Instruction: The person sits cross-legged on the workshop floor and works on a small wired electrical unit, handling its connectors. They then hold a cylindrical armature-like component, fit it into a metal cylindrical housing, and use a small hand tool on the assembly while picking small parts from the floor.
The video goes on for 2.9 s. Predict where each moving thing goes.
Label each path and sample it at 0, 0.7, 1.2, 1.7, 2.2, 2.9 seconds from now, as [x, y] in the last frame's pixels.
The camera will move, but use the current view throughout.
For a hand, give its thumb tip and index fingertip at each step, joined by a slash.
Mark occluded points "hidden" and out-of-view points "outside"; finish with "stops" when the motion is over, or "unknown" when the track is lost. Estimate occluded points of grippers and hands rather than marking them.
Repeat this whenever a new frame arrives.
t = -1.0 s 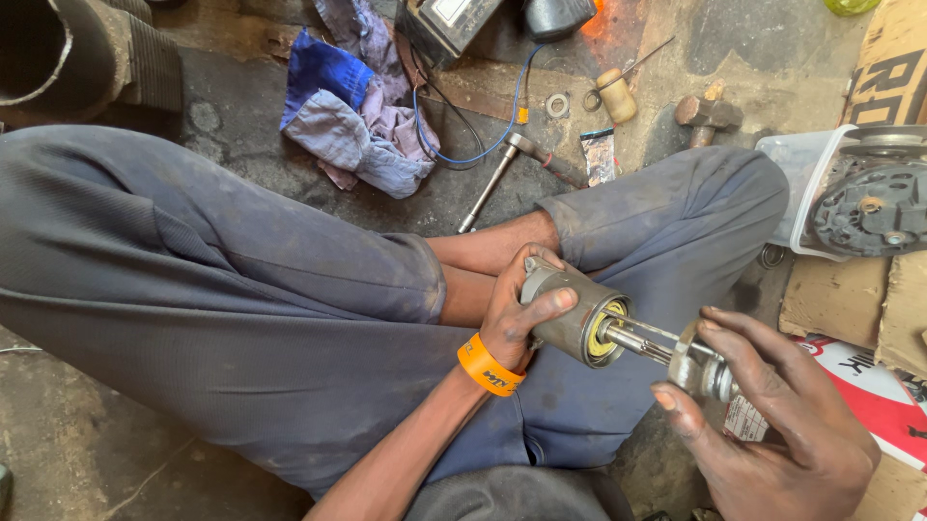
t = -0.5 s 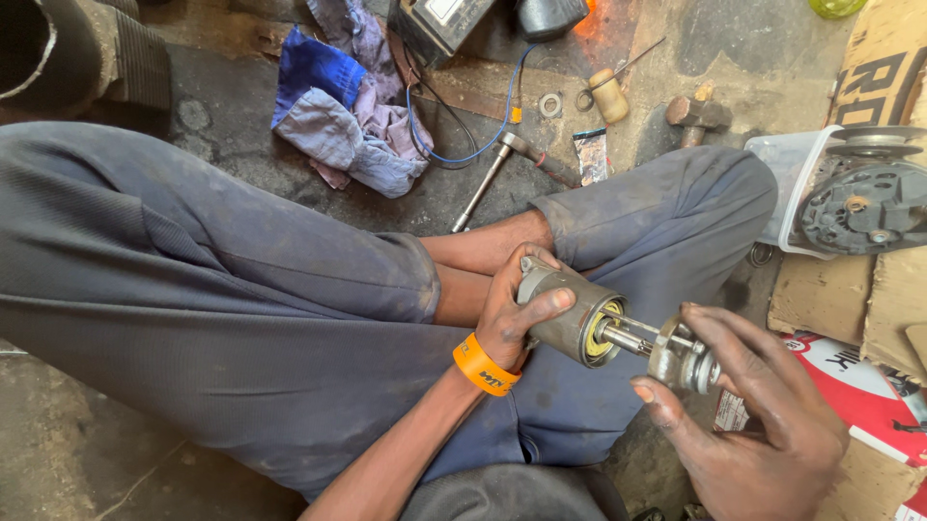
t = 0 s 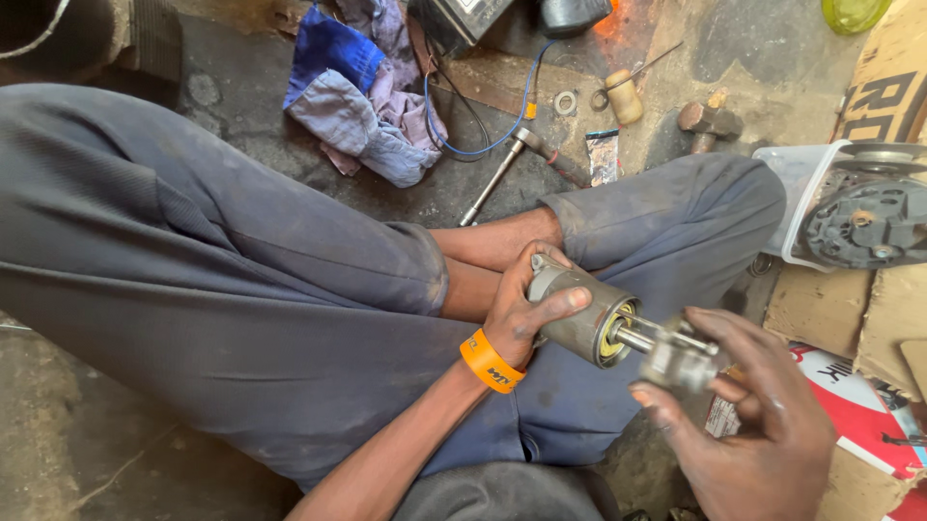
cylindrical metal motor housing with splined shaft: [585, 316] [596, 319] [580, 310] [512, 292] [514, 288] [532, 286]
metal end cap with long bolts: [678, 362] [687, 364] [857, 452] [565, 421] [572, 413] [572, 413]
left hand: [581, 296]/[570, 272] [592, 299]/[581, 275] [566, 283]/[564, 267] [466, 253]/[502, 229] [474, 254]/[502, 235] [497, 249]/[512, 237]
right hand: [642, 388]/[701, 313] [660, 390]/[714, 314] [804, 475]/[823, 383] [541, 442]/[555, 382] [603, 185]/[618, 146] [587, 109]/[600, 88]

